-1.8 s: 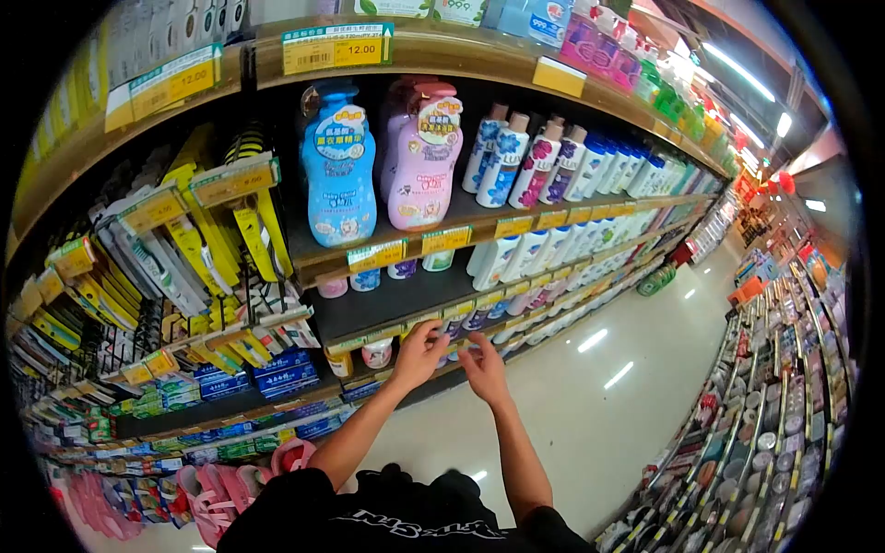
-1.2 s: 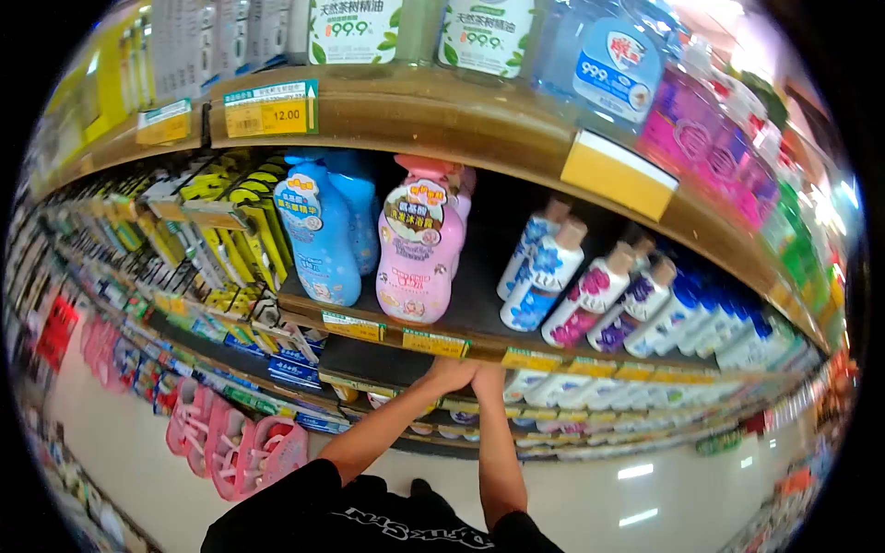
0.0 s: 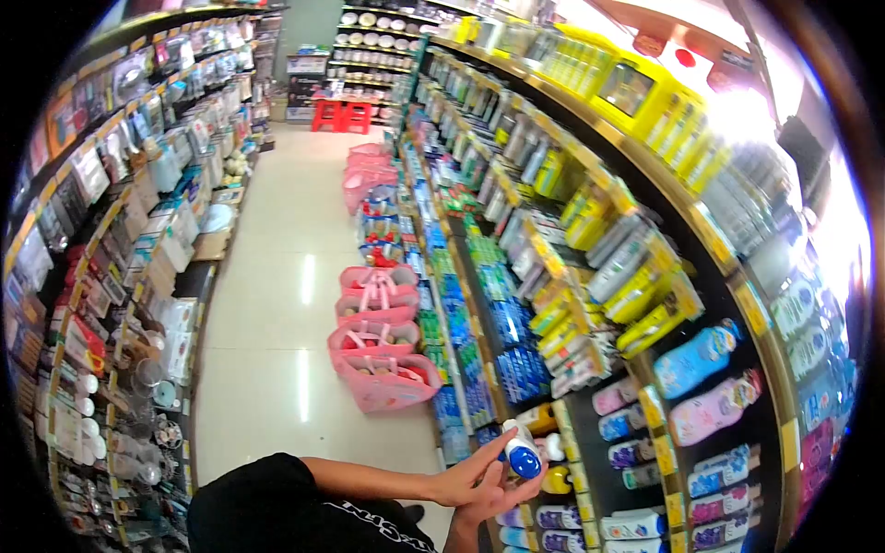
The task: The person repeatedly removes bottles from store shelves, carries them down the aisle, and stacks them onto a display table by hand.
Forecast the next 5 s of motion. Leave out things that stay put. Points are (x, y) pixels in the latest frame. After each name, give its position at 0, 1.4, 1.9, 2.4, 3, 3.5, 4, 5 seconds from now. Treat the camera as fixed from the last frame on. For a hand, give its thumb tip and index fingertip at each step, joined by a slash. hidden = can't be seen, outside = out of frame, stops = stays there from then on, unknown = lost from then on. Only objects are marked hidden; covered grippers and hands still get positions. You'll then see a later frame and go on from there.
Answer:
white body wash bottle with blue cap: (521, 453) (278, 182) (307, 160) (296, 197) (223, 327) (187, 377) (199, 383) (279, 180)
left hand: (499, 493)/(509, 431) (272, 190)/(270, 184) (293, 161)/(308, 158) (272, 197)/(307, 194) (206, 312)/(243, 322) (172, 345)/(201, 380) (185, 356)/(216, 386) (262, 184)/(281, 173)
right hand: (503, 466)/(543, 460) (269, 195)/(291, 178) (295, 164)/(316, 161) (284, 193)/(301, 204) (221, 310)/(216, 347) (187, 354)/(175, 392) (198, 360)/(185, 397) (265, 182)/(286, 177)

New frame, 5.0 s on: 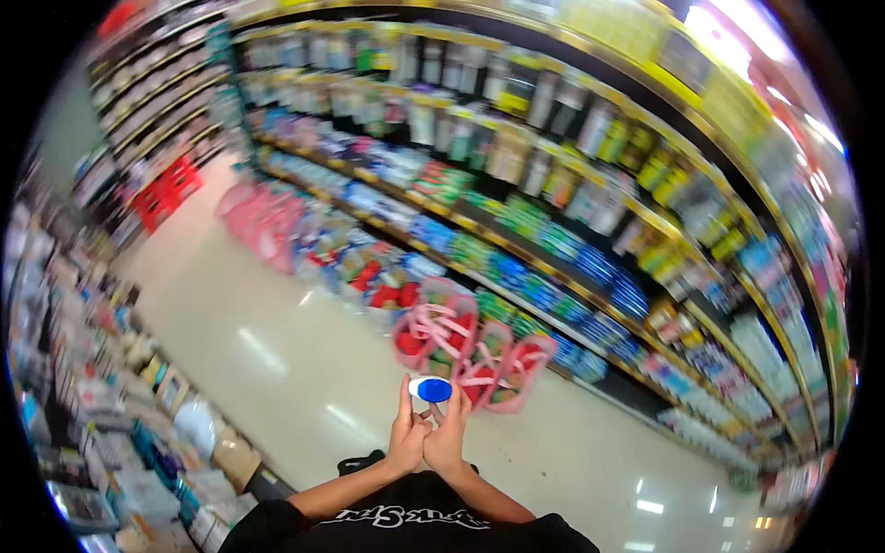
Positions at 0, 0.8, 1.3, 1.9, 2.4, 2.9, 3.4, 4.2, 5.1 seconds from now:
white body wash bottle with blue cap: (431, 391) (197, 230) (151, 199) (134, 166) (128, 146) (123, 142) (127, 132) (133, 147) (136, 154)
left hand: (427, 423)/(404, 378) (218, 264)/(201, 257) (167, 220)/(157, 224) (143, 183)/(136, 185) (135, 161)/(129, 163) (129, 153)/(125, 155) (131, 143)/(127, 145) (137, 152)/(136, 156) (139, 160)/(139, 163)
right hand: (418, 416)/(452, 381) (210, 264)/(222, 236) (164, 224)/(168, 204) (143, 184)/(147, 171) (133, 163)/(137, 151) (127, 155)/(132, 145) (129, 144)/(134, 137) (138, 154)/(139, 153) (138, 163)/(143, 160)

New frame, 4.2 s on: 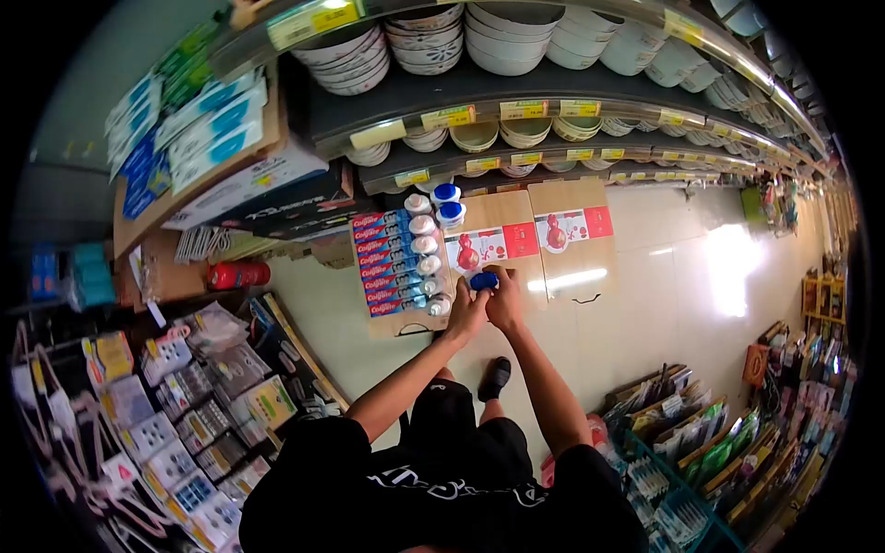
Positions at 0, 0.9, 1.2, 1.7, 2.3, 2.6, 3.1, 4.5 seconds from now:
white body wash bottle with blue cap: (483, 283) (468, 231) (472, 250) hidden hidden hidden hidden hidden
left hand: (487, 289)/(471, 275) (466, 250)/(460, 240) (489, 331)/(488, 324) (494, 525)/(490, 517) outside outside outside outside
right hand: (484, 288)/(487, 268) (459, 253)/(477, 235) (504, 369)/(515, 362) (460, 532)/(462, 532) outside outside outside outside

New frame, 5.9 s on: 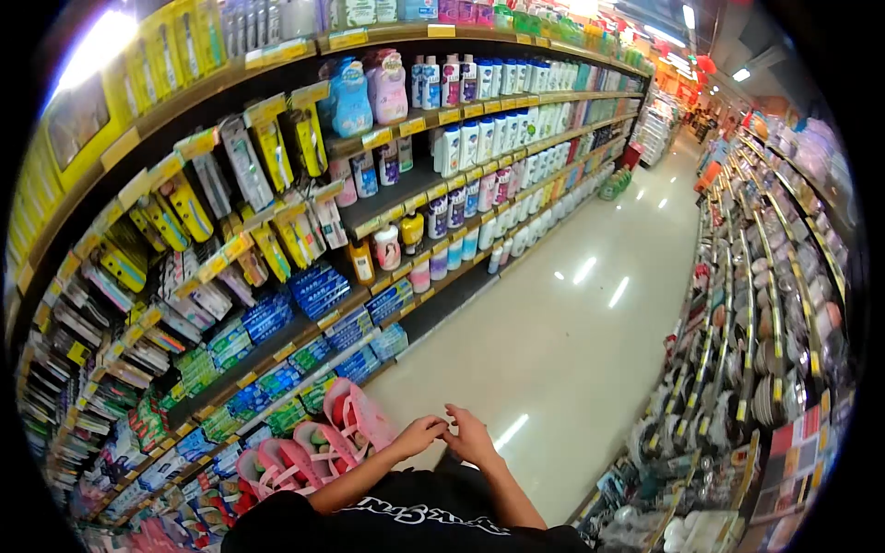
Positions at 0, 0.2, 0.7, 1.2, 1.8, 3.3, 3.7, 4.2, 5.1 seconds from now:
white body wash bottle with blue cap: (451, 149) (451, 149) (451, 149) (451, 149) (463, 160) (453, 234) (468, 181) (462, 154) (442, 153)
left hand: (444, 425)/(448, 426) (450, 365)/(455, 370) (444, 212)/(443, 212) (440, 161)/(432, 146) (438, 167)/(430, 166) (465, 240)/(445, 233) (468, 186)/(453, 164) (433, 157)/(424, 150) (422, 164)/(416, 158)
right hand: (444, 432)/(450, 406) (452, 367)/(456, 344) (469, 234)/(476, 220) (450, 141)/(463, 122) (468, 159)/(473, 140) (464, 219)/(449, 196) (476, 172)/(480, 152) (468, 153)/(470, 134) (442, 141)/(447, 135)

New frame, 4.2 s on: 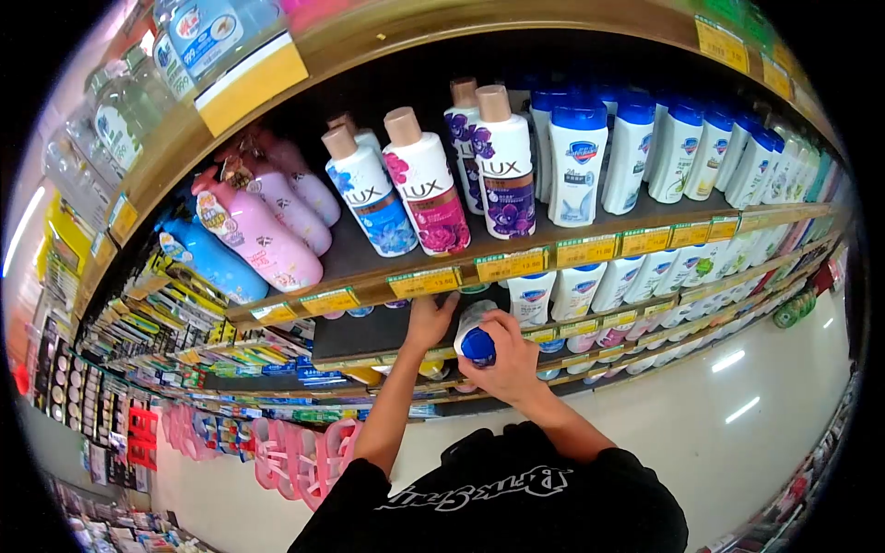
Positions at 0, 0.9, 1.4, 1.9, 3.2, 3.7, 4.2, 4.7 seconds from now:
white body wash bottle with blue cap: (477, 336) (472, 296) hidden hidden (450, 304) (453, 302) (453, 304) (469, 309)
left hand: (453, 297)/(446, 278) (441, 297)/(438, 281) (429, 298)/(425, 283) (429, 300)/(414, 281) (438, 298)/(436, 280) (455, 295)/(455, 279) (462, 286)/(463, 269) (474, 328)/(462, 303)
right hand: (466, 358)/(483, 323) (453, 291)/(479, 274) (451, 273)/(455, 262) (444, 282)/(452, 262) (438, 301)/(462, 279) (441, 305)/(472, 271) (446, 303)/(460, 274) (508, 327)/(540, 298)

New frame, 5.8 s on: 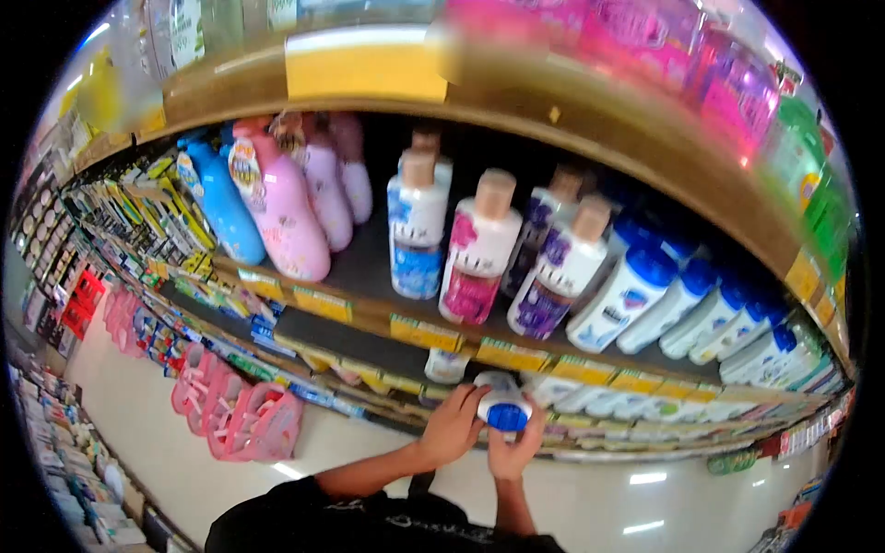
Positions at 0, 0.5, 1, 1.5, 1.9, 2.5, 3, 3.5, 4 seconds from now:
white body wash bottle with blue cap: (502, 404) (370, 508) (217, 530) (137, 499) (101, 481) (62, 421) (39, 382) (42, 362) (46, 345)
left hand: (477, 423)/(485, 387) (363, 506)/(368, 483) (199, 516)/(215, 518) (131, 497)/(143, 497) (99, 483)/(107, 481) (57, 416)/(65, 422) (41, 384)/(42, 385) (40, 359)/(44, 364) (44, 341)/(47, 344)
right hand: (493, 421)/(527, 398) (394, 502)/(406, 484) (215, 518)/(221, 503) (124, 484)/(132, 483) (90, 468)/(94, 465) (60, 412)/(63, 410) (38, 378)/(39, 374) (41, 356)/(44, 357) (45, 338)/(48, 341)

